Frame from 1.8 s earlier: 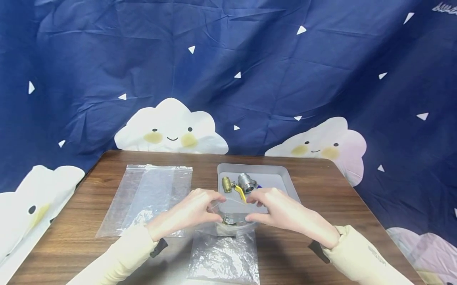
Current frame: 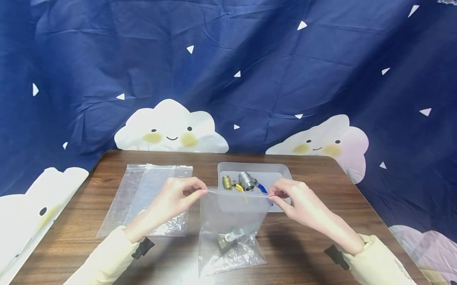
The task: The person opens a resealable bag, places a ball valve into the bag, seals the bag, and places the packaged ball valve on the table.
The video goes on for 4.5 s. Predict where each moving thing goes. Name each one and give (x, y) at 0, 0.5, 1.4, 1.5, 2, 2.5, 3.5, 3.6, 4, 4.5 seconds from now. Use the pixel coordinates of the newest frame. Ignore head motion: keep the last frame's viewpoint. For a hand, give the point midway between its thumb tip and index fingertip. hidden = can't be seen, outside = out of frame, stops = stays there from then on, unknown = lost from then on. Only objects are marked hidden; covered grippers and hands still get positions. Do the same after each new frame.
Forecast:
clear resealable bag with brass ball valve: (233, 228) (235, 221) (233, 211) (233, 212) (233, 211) (233, 213) stops
left hand: (212, 192) (210, 185) (212, 180) (214, 183) (217, 183) (224, 185) (232, 190) (234, 190) (238, 192) (243, 192)
right hand: (275, 197) (284, 191) (279, 184) (276, 184) (273, 185) (269, 189) (261, 192) (261, 192) (254, 193) (249, 194)

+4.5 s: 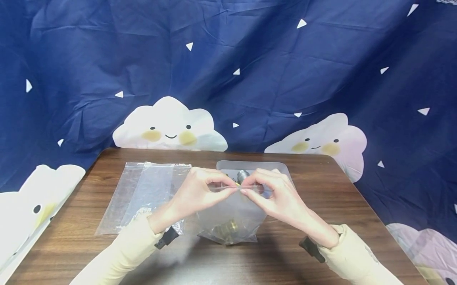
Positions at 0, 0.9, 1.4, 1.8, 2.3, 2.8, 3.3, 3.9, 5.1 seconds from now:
clear resealable bag with brass ball valve: (231, 212) (232, 211) (232, 211) (232, 207) (232, 208) (230, 206) (229, 205) (225, 206) (231, 211)
left hand: (241, 189) (220, 185) (214, 184) (210, 177) (210, 175) (212, 175) (210, 173) (209, 173) (209, 190)
right hand: (247, 191) (265, 187) (277, 189) (279, 182) (278, 180) (259, 215) (254, 217) (252, 218) (258, 226)

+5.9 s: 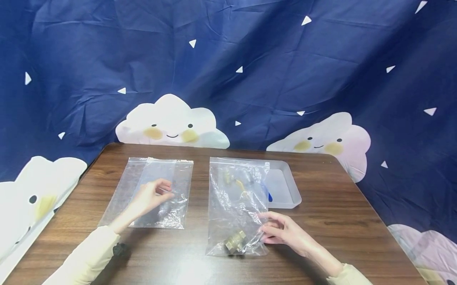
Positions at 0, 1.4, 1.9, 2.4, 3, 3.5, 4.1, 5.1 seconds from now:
clear resealable bag with brass ball valve: (239, 207) (262, 206) (275, 205) (284, 205) (297, 201) (307, 200) (318, 199) (324, 199)
left hand: (178, 190) (145, 189) (144, 189) (145, 189) (146, 190) (146, 190) (145, 191) (147, 194)
right hand: (265, 223) (288, 223) (300, 224) (311, 223) (324, 219) (334, 217) (348, 218) (353, 215)

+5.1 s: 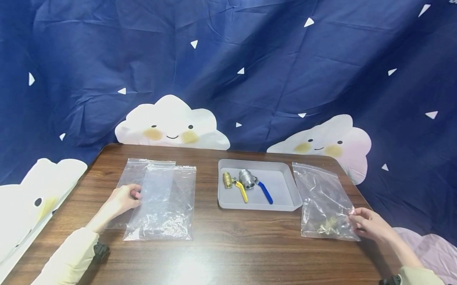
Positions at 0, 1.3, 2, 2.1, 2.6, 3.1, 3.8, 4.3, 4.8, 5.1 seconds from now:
empty clear resealable bag: (165, 201) (167, 201) (169, 202) (169, 202) (169, 204) (176, 215) (184, 212) (192, 218) (190, 222) (190, 226)
left hand: (146, 196) (148, 196) (149, 197) (149, 197) (148, 196) (156, 197) (161, 202) (169, 197) (172, 202) (172, 196)
right hand: (354, 218) (354, 207) (353, 205) (350, 205) (328, 205) (296, 211) (251, 224) (231, 225) stops

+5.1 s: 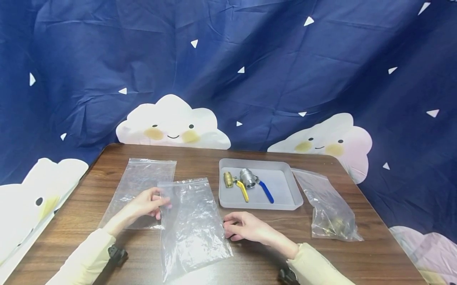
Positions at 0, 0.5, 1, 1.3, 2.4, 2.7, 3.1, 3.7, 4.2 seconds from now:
empty clear resealable bag: (191, 226) (190, 228) (187, 227) (196, 224) (211, 224) (212, 226) (210, 229) (211, 230) (212, 233)
left hand: (173, 196) (174, 193) (176, 186) (184, 184) (204, 195) (206, 197) (208, 200) (208, 201) (212, 201)
right hand: (229, 223) (229, 223) (228, 223) (231, 227) (251, 200) (249, 203) (250, 207) (248, 216) (250, 209)

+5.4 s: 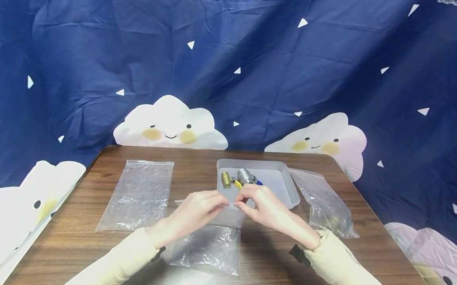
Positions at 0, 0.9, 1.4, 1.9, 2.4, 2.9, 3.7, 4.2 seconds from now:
empty clear resealable bag: (208, 234) (208, 234) (210, 236) (213, 237) (220, 239) (223, 241) (230, 242) (230, 243)

